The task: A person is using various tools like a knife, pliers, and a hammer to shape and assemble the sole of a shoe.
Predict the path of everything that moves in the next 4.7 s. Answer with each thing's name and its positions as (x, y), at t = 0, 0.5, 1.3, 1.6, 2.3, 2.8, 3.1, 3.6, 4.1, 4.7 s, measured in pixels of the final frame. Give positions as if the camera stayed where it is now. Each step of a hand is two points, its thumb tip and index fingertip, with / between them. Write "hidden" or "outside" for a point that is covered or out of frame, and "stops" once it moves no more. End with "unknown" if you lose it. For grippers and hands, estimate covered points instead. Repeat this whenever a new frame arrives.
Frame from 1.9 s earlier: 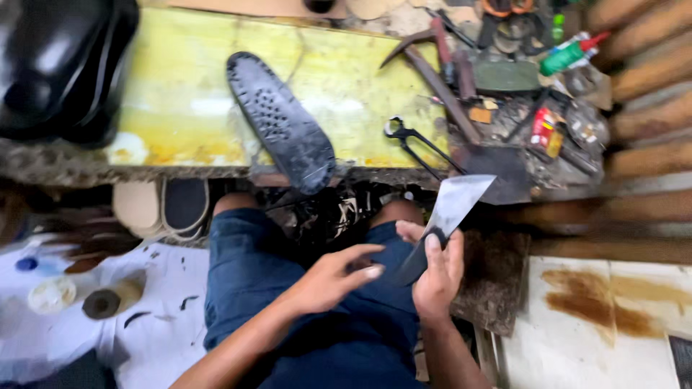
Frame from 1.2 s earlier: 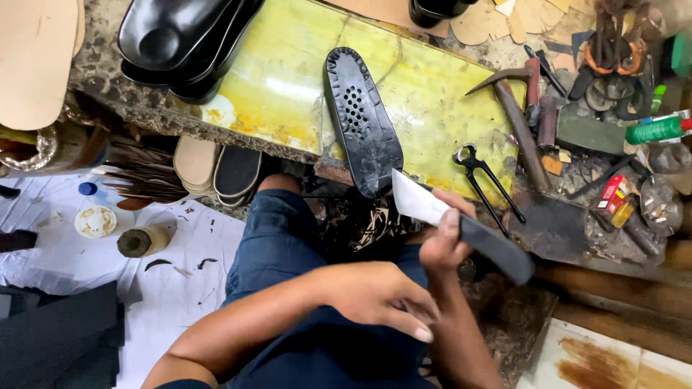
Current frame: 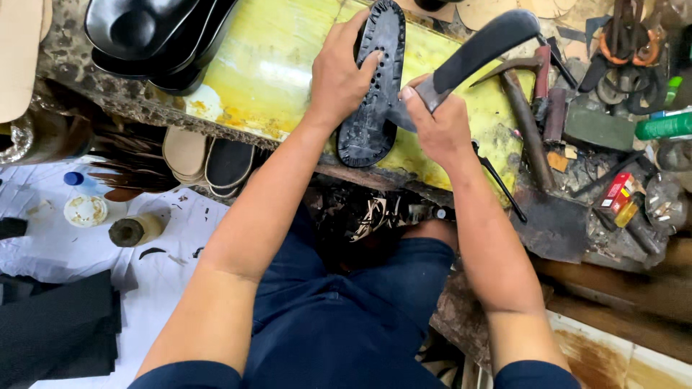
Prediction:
black perforated shoe sole: (373, 84) (375, 87) (362, 70) (352, 74) (309, 122) (303, 141) (299, 154) (315, 135) (329, 165) (344, 194)
wide-bladed knife with black handle: (449, 78) (467, 120) (469, 103) (466, 124) (441, 93) (459, 132) (461, 157) (472, 106) (472, 140) (471, 127)
left hand: (379, 52)/(368, 11) (377, 53)/(366, 16) (348, 31)/outside (335, 39)/(301, 10) (285, 102)/(250, 72) (272, 124)/(234, 107) (260, 140)/(229, 128) (260, 128)/(240, 130) (280, 183)/(262, 176) (318, 231)/(300, 219)
right hand: (406, 91)/(407, 98) (421, 122)/(416, 127) (422, 105)/(417, 110) (422, 121)/(418, 126) (397, 115)/(400, 124) (409, 140)/(408, 144) (418, 155)/(412, 158) (425, 111)/(423, 115) (430, 133)/(426, 136) (420, 128)/(415, 130)

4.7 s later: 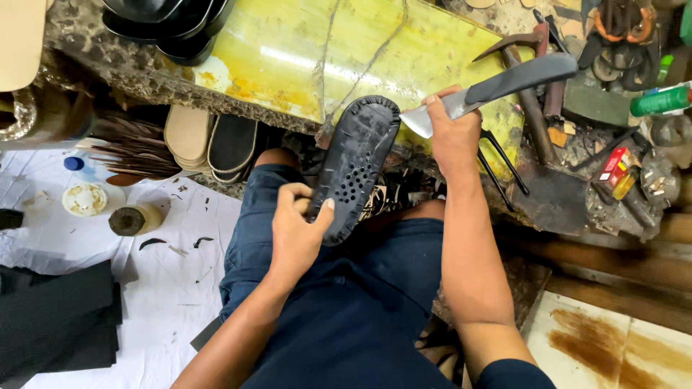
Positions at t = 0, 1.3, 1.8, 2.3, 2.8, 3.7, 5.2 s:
black perforated shoe sole: (354, 169) (384, 189) (362, 94) (367, 25) (379, 51) (376, 58) (343, 57)
wide-bladed knife with black handle: (479, 95) (461, 161) (580, 188) (481, 82) (476, 73) (474, 108) (461, 159)
left hand: (330, 203)/(311, 193) (405, 227)/(367, 201) (374, 149)/(357, 135) (365, 3)/(352, 5) (381, 26)/(368, 14) (372, 25)/(365, 11) (325, 39)/(295, 28)
right hand: (429, 98)/(424, 101) (412, 155)/(407, 156) (549, 152)/(553, 154) (431, 78)/(426, 81) (427, 70)/(425, 73) (425, 96)/(427, 103) (423, 133)/(423, 137)

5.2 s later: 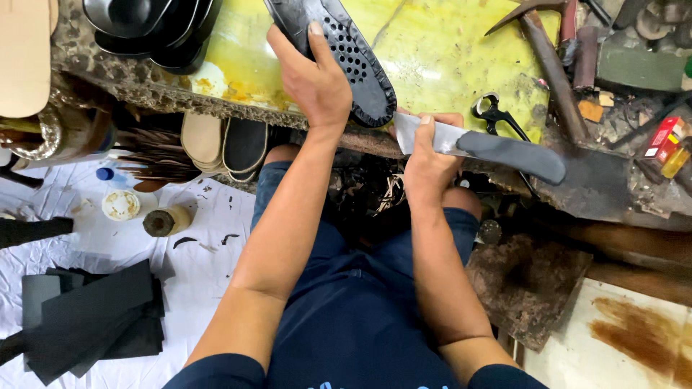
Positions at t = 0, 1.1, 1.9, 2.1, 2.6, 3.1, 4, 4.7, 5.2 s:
black perforated shoe sole: (335, 45) (333, 97) (341, 126) (342, 130) (354, 145) (377, 151) (399, 157) (380, 119) (366, 90)
wide-bladed knife with black handle: (471, 144) (497, 31) (504, 85) (504, 99) (493, 134) (505, 78) (496, 132) (606, 194) (468, 181)
left hand: (313, 28)/(284, 21) (337, 95)/(279, 81) (340, 124)/(302, 122) (339, 127)/(304, 127) (343, 144)/(317, 150) (351, 164)/(354, 163) (384, 180)/(385, 175) (377, 135)/(363, 115) (476, 221)/(483, 207)
right hand: (428, 119)/(428, 123) (439, 53)/(443, 61) (435, 81)/(435, 85) (440, 90)/(436, 95) (440, 112)/(441, 114) (436, 80)/(445, 80) (435, 117)/(438, 119) (562, 135)/(560, 135) (458, 126)/(457, 116)

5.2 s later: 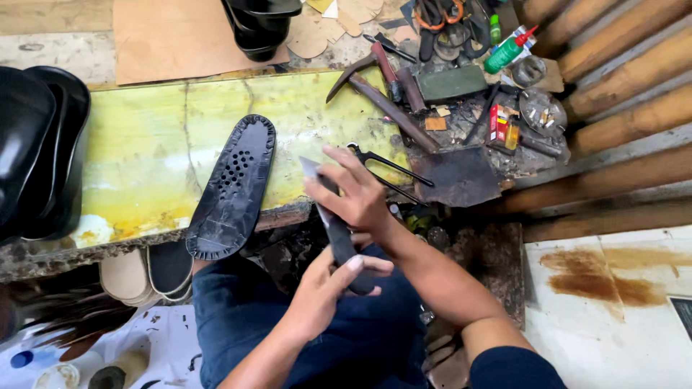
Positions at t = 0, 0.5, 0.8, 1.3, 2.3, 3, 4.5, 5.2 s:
black perforated shoe sole: (232, 186) (232, 186) (242, 178) (244, 221) (238, 308) (237, 304) (182, 319) (175, 319)
wide-bladed knife with black handle: (337, 229) (375, 204) (476, 97) (462, 118) (462, 118) hidden hidden hidden
black pincer pliers: (385, 172) (385, 172) (385, 172) (370, 164) (287, 276) (236, 294) (233, 329) (213, 330)
left hand: (358, 259)/(371, 240) (383, 295)/(372, 245) (271, 159)/(236, 120) (232, 175)/(213, 158) (219, 270)/(231, 235) (188, 270)/(199, 263) (169, 330)/(159, 297) (107, 318)/(117, 300)
right hand: (313, 187)/(305, 182) (368, 220)/(379, 184) (469, 111)/(479, 90) (376, 183)/(384, 173) (285, 292)/(286, 296) (234, 291)/(249, 284) (225, 326)/(239, 350) (201, 333)/(220, 326)

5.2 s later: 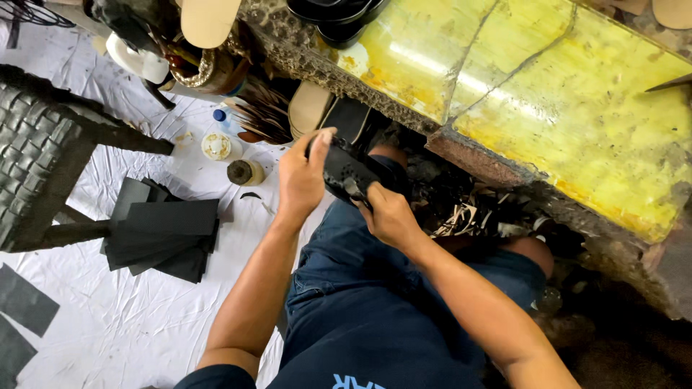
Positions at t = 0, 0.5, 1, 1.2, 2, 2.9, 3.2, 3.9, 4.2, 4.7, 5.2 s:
black perforated shoe sole: (348, 173) (364, 174) (374, 182) (363, 178) (345, 169) (359, 218) (371, 177) (425, 185) (424, 187) (373, 189) (363, 180)
black pincer pliers: (370, 205) (401, 212) (404, 228) (375, 213) (465, 233) (432, 212) (459, 197) (466, 218) (473, 219) (398, 185) (402, 199)
left hand: (325, 133)/(334, 126) (356, 156)/(371, 138) (374, 183)/(384, 159) (361, 157)/(368, 144) (299, 131)/(300, 127) (354, 214)/(368, 192) (358, 145)/(375, 136) (414, 183)/(428, 163) (413, 189)/(426, 170) (382, 139)/(390, 137) (354, 124)/(376, 130)
right hand: (353, 198)/(367, 206) (379, 197)/(379, 228) (387, 214)/(399, 248) (357, 202)/(365, 225) (450, 229)/(448, 250) (397, 211)/(415, 211) (430, 191)/(434, 227) (443, 208)/(444, 236) (445, 204)/(451, 236) (380, 182)/(393, 199) (382, 187)/(386, 213)

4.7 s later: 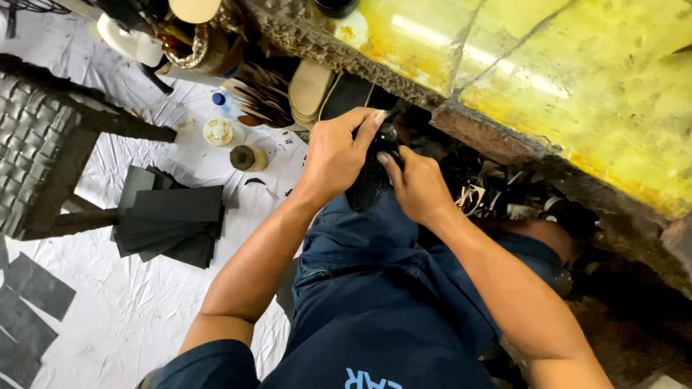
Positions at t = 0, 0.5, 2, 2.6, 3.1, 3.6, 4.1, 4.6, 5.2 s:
black perforated shoe sole: (370, 168) (359, 159) (392, 165) (366, 164) (369, 178) (383, 161) (374, 167) (353, 168) (389, 168)
black pincer pliers: (398, 164) (400, 177) (434, 213) (388, 187) (437, 198) (447, 219) (433, 194) (423, 205) (427, 225)
left hand: (377, 113)/(386, 112) (348, 98)/(372, 105) (385, 152)/(408, 138) (367, 130)/(383, 121) (383, 141)/(414, 129) (409, 125)/(413, 121) (392, 122)/(412, 122) (350, 123)/(383, 124) (392, 152)/(417, 146)
right hand: (379, 161)/(393, 179) (379, 165)/(384, 193) (412, 190)/(420, 230) (376, 180)/(393, 195) (418, 202)/(421, 213) (434, 216)/(435, 209) (428, 180)/(420, 212) (405, 203)/(410, 234) (416, 202)/(413, 249)

